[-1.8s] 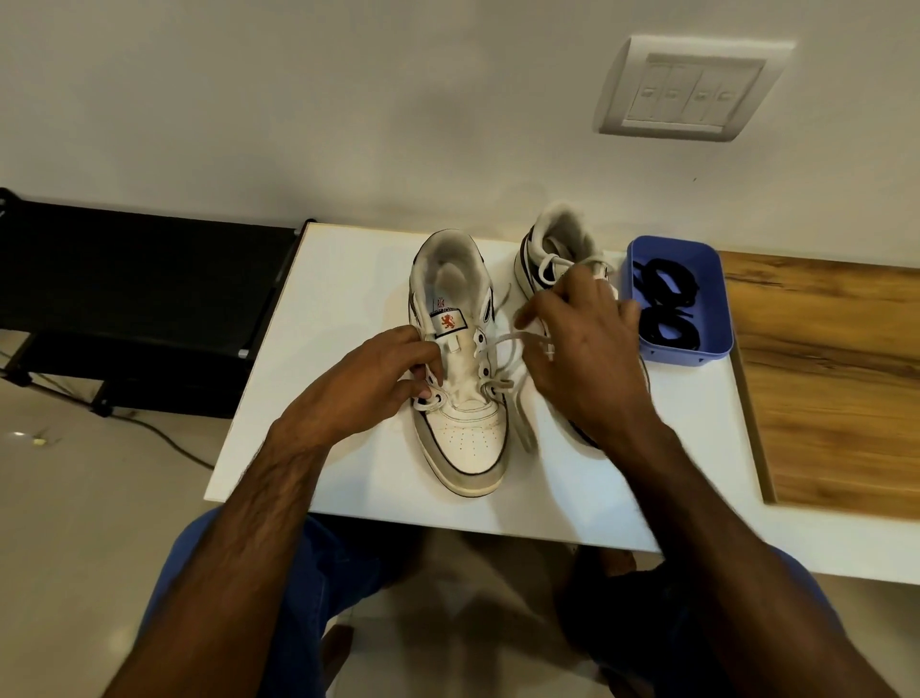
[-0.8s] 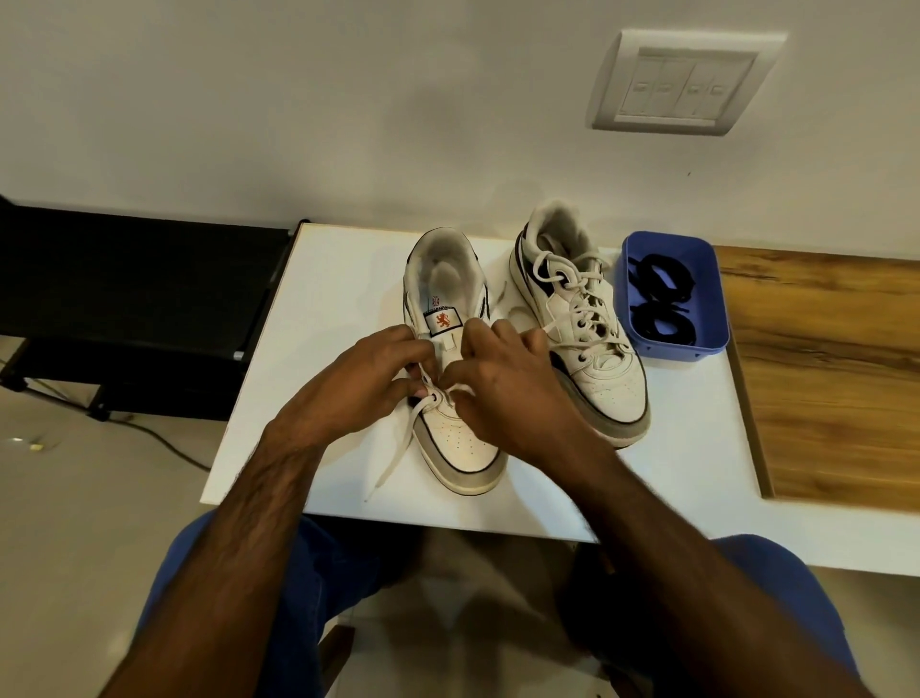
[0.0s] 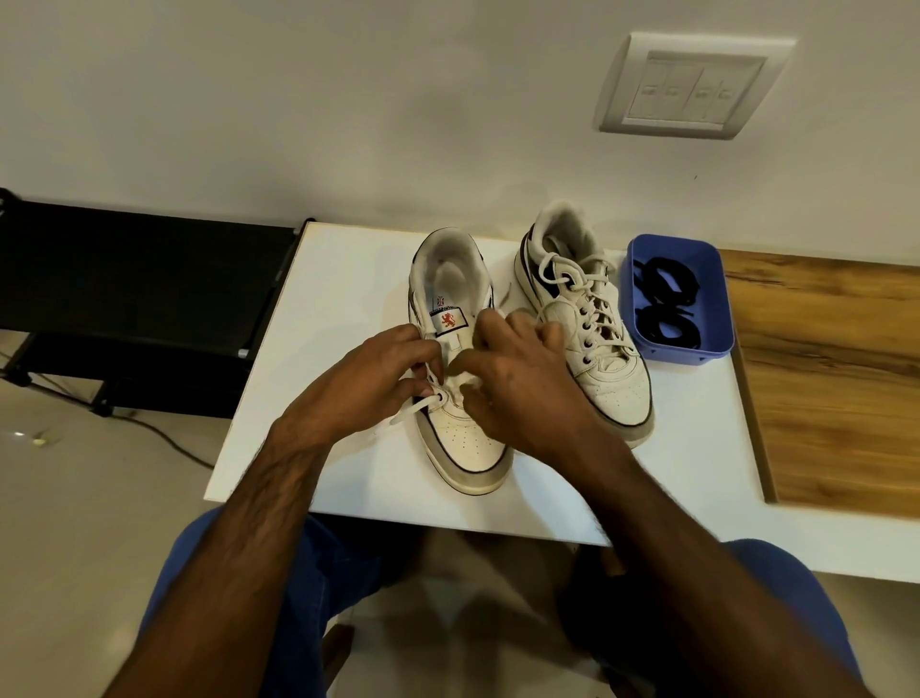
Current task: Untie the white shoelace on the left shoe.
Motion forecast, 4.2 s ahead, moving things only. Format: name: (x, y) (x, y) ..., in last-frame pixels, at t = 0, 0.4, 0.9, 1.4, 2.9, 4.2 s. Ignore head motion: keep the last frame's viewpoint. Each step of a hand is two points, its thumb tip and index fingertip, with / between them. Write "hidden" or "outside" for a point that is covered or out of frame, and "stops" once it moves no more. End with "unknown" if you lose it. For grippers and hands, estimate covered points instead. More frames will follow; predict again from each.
white shoelace: (431, 397) (437, 397) (504, 380) (519, 361) (526, 379) (516, 384)
left hand: (430, 392)/(437, 376) (430, 393)/(435, 377) (426, 392)/(435, 376) (475, 391)/(465, 368) (499, 409)/(485, 375) (497, 401)/(489, 374)
right hand: (470, 394)/(462, 373) (457, 392)/(459, 384) (528, 346)/(542, 336) (554, 340)/(548, 341) (556, 380)/(549, 378) (513, 387)/(518, 380)

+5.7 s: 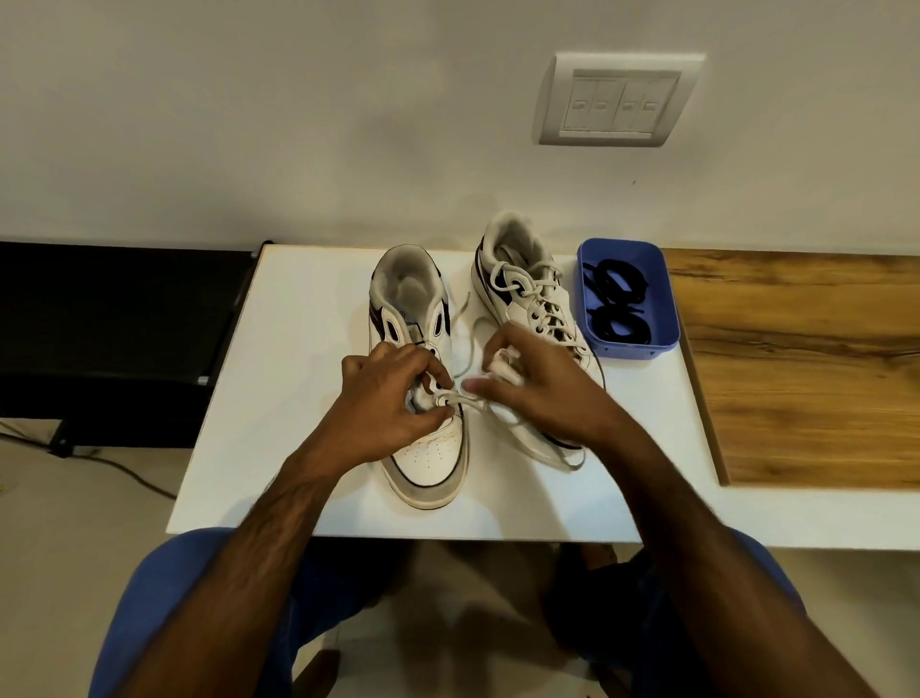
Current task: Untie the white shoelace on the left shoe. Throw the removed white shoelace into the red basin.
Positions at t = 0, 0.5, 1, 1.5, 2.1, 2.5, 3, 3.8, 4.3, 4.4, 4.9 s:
white shoelace: (486, 391) (487, 393) (526, 362) (480, 394) (472, 370) (461, 381) (498, 303) outside outside outside outside
left hand: (458, 409)/(446, 382) (456, 408)/(447, 383) (456, 411)/(448, 384) (456, 409)/(447, 384) (453, 406)/(439, 372) (441, 386)/(439, 371) (554, 404)/(518, 307) unknown
right hand: (469, 376)/(493, 372) (469, 398)/(488, 403) (524, 349)/(529, 355) (455, 404)/(463, 410) (487, 380)/(474, 366) (470, 392)/(464, 382) (491, 269)/(477, 273) outside outside outside outside

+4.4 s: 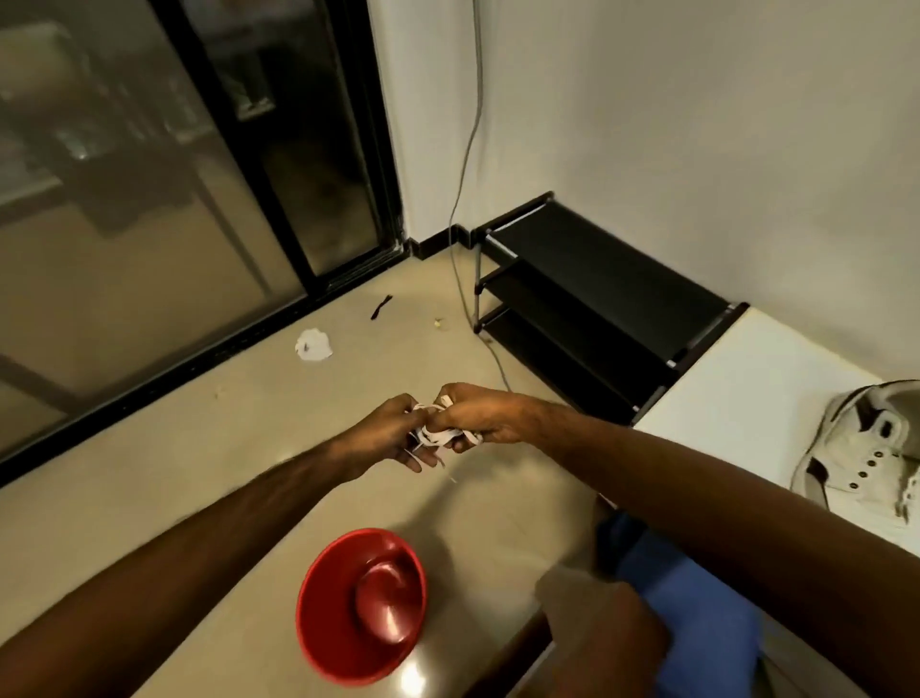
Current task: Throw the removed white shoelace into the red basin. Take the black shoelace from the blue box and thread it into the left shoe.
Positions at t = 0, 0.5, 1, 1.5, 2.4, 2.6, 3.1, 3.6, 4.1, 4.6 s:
white shoelace: (440, 430) (353, 578) hidden hidden hidden hidden hidden hidden hidden hidden
black shoelace: outside outside outside outside outside outside outside outside outside (912, 467)
left hand: (436, 411)/(426, 426) (345, 544)/(336, 565) (511, 400)/(504, 365) outside outside outside outside outside outside (918, 444)/outside
right hand: (430, 429)/(431, 433) (370, 539)/(374, 529) (523, 406)/(516, 365) outside outside outside outside outside outside outside

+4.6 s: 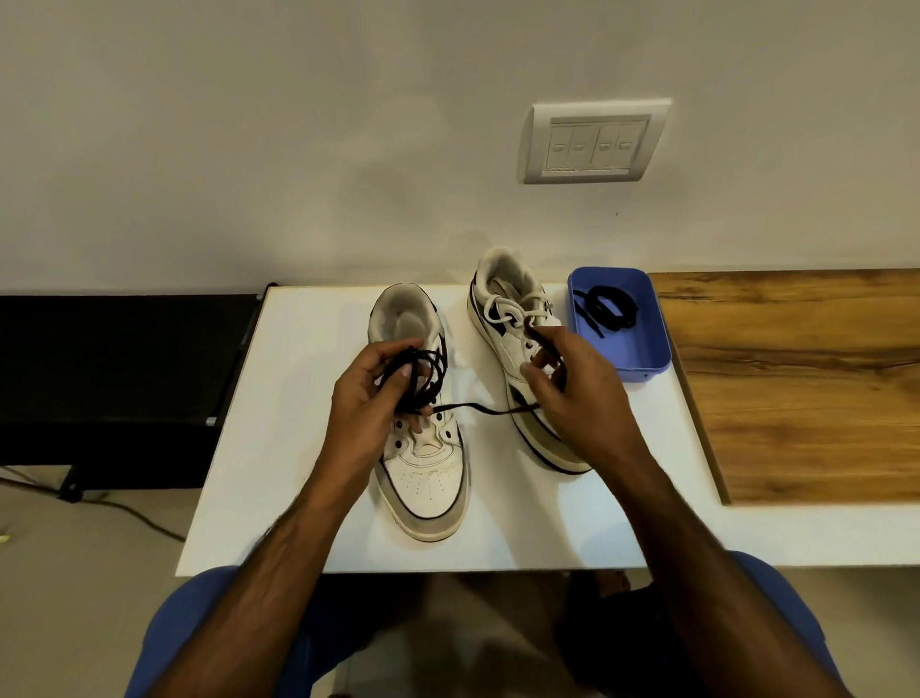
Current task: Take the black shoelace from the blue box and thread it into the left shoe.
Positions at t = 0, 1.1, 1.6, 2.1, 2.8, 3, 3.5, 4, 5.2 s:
black shoelace: (424, 386) (494, 372) (446, 411) (501, 408) (525, 429) (522, 447) (526, 429) (527, 430) (529, 456)
left hand: (399, 370)/(413, 346) (431, 397)/(425, 388) (451, 393)/(453, 399) (444, 394)/(456, 397) (402, 359)/(397, 353) (489, 429)/(489, 370) (416, 360)/(429, 388) (422, 366)/(422, 393) (478, 416)/(491, 384)
right hand: (526, 363)/(527, 332) (605, 334)/(592, 341) (455, 411)/(440, 401) (525, 396)/(500, 342) (527, 355)/(504, 353) (498, 370)/(469, 378) (565, 368)/(540, 330) (584, 333)/(551, 316) (484, 399)/(466, 398)

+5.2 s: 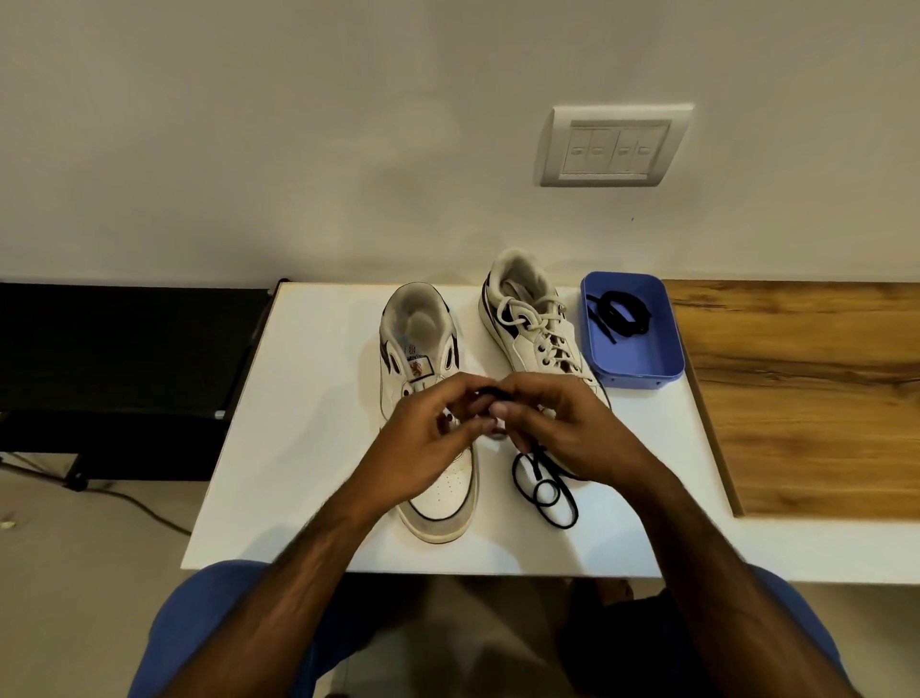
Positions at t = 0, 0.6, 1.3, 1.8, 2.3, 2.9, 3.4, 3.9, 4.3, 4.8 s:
black shoelace: (538, 461) (535, 424) (541, 484) (553, 417) (548, 418) (547, 429) (548, 433) (547, 430) (549, 428) (426, 421)
left hand: (490, 419)/(504, 386) (423, 378)/(428, 372) (449, 410)/(441, 390) (403, 431)/(427, 411) (412, 457)/(410, 439) (409, 460)/(407, 443) (412, 466)/(418, 439) (409, 465)/(409, 447) (417, 450)/(408, 442) (418, 439)/(416, 425)
right hand: (497, 401)/(478, 400) (563, 356)/(549, 357) (448, 410)/(439, 404) (437, 432)/(444, 433) (433, 443)/(439, 433) (430, 440)/(415, 436) (428, 434)/(413, 433) (428, 441)/(419, 410) (431, 448)/(414, 410) (421, 415)/(419, 425)

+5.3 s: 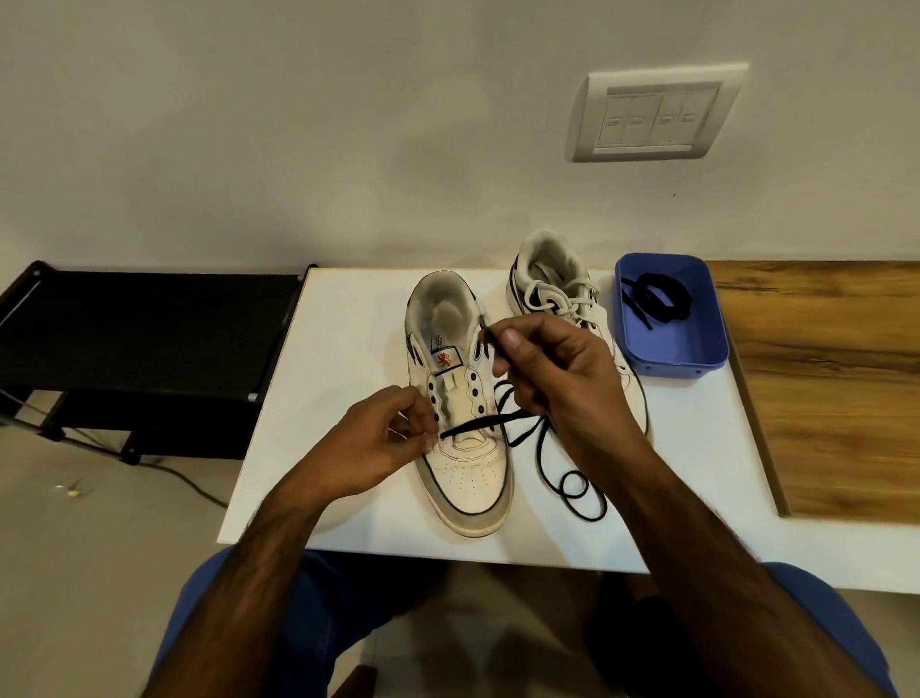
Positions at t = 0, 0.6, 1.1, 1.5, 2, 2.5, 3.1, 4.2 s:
black shoelace: (539, 439) (543, 427) (541, 428) (543, 426) (539, 418) (449, 436) (408, 434) (486, 419)
left hand: (430, 442)/(433, 431) (418, 450)/(423, 421) (417, 454)/(425, 418) (424, 446)/(417, 429) (364, 391)/(358, 411) (434, 455)/(418, 456) (369, 372)/(353, 398) (452, 441)/(444, 419)
right hand: (501, 347)/(484, 346) (433, 436)/(429, 433) (427, 445)/(438, 435) (433, 439)/(431, 439) (439, 456)/(429, 424) (435, 455)/(436, 415) (455, 445)/(438, 410) (501, 405)/(493, 396)

